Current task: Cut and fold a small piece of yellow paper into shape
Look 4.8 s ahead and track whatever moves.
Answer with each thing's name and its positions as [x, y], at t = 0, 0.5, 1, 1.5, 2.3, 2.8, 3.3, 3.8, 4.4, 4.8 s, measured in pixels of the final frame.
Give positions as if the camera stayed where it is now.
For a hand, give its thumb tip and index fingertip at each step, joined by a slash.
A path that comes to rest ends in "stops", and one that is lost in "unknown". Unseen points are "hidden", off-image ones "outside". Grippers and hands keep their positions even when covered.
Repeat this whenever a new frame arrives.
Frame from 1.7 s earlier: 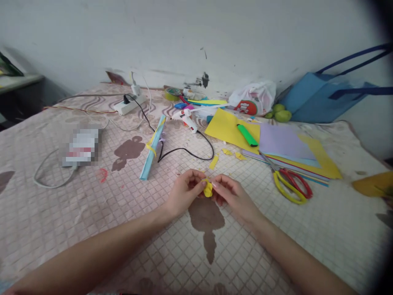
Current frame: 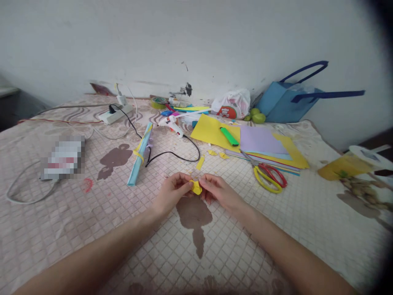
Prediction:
left hand: [196, 182]/[193, 183] [199, 187]/[194, 184] [187, 171]/[193, 180] [193, 181]/[190, 178] [196, 185]/[192, 182] [198, 186]/[196, 185] [195, 182]/[194, 184] [197, 186]/[195, 184] [198, 187]/[194, 181] [200, 189]/[196, 181]
right hand: [199, 181]/[199, 189] [198, 183]/[201, 190] [201, 184]/[201, 187] [200, 180]/[197, 179] [200, 183]/[202, 184] [200, 186]/[201, 188] [200, 186]/[197, 186] stops

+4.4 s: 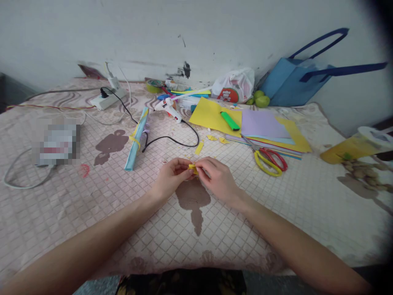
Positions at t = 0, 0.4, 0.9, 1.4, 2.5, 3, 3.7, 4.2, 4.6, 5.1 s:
left hand: [196, 171]/[192, 165] [198, 173]/[194, 165] [194, 172]/[192, 164] [194, 169]/[191, 163] [190, 164]/[190, 163] [194, 169]/[189, 162] [194, 163]/[192, 164] [194, 171]/[194, 169] [192, 164]/[192, 161] [196, 166]/[193, 165]
right hand: [200, 169]/[194, 170] [200, 168]/[196, 170] [201, 168]/[196, 169] [201, 167]/[197, 167] [199, 166]/[195, 168] [200, 162]/[196, 165] [198, 165]/[200, 161] [198, 168]/[197, 166] [206, 166]/[199, 169] [198, 168]/[199, 161]

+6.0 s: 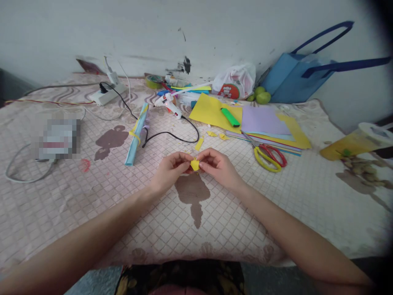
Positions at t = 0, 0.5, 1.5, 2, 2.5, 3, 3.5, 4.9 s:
left hand: [192, 164]/[193, 161] [198, 168]/[196, 162] [195, 165]/[192, 159] [189, 153]/[192, 161] [194, 163]/[190, 158] stops

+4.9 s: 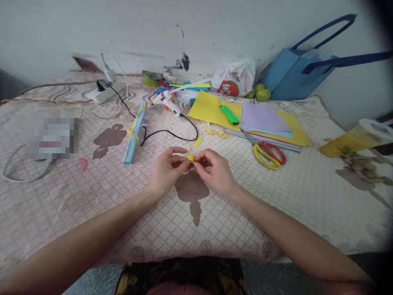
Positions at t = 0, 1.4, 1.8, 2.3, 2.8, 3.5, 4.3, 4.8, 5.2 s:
left hand: [193, 162]/[187, 154] [192, 163]/[189, 155] [190, 164]/[190, 154] [189, 164]/[189, 154] [191, 162]/[188, 153] [188, 161]/[187, 147] [191, 160]/[188, 157] [192, 157]/[192, 160] [194, 162]/[191, 160]

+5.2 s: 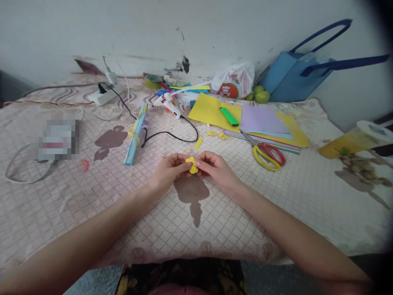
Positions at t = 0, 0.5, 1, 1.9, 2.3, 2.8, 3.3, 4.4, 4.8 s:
right hand: [195, 160]/[196, 165] [196, 163]/[199, 166] [197, 167]/[196, 165] [199, 164]/[199, 161] [201, 166]/[198, 160] [200, 167]/[194, 165] [201, 166]/[193, 163] [198, 162]/[200, 162] [199, 161]/[200, 161]

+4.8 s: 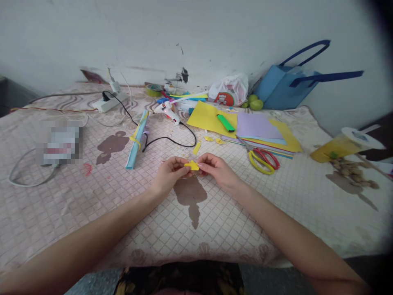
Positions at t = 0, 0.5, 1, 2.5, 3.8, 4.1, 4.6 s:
left hand: [193, 168]/[187, 164] [192, 166]/[190, 167] [191, 165]/[189, 165] [196, 171]/[193, 169] stops

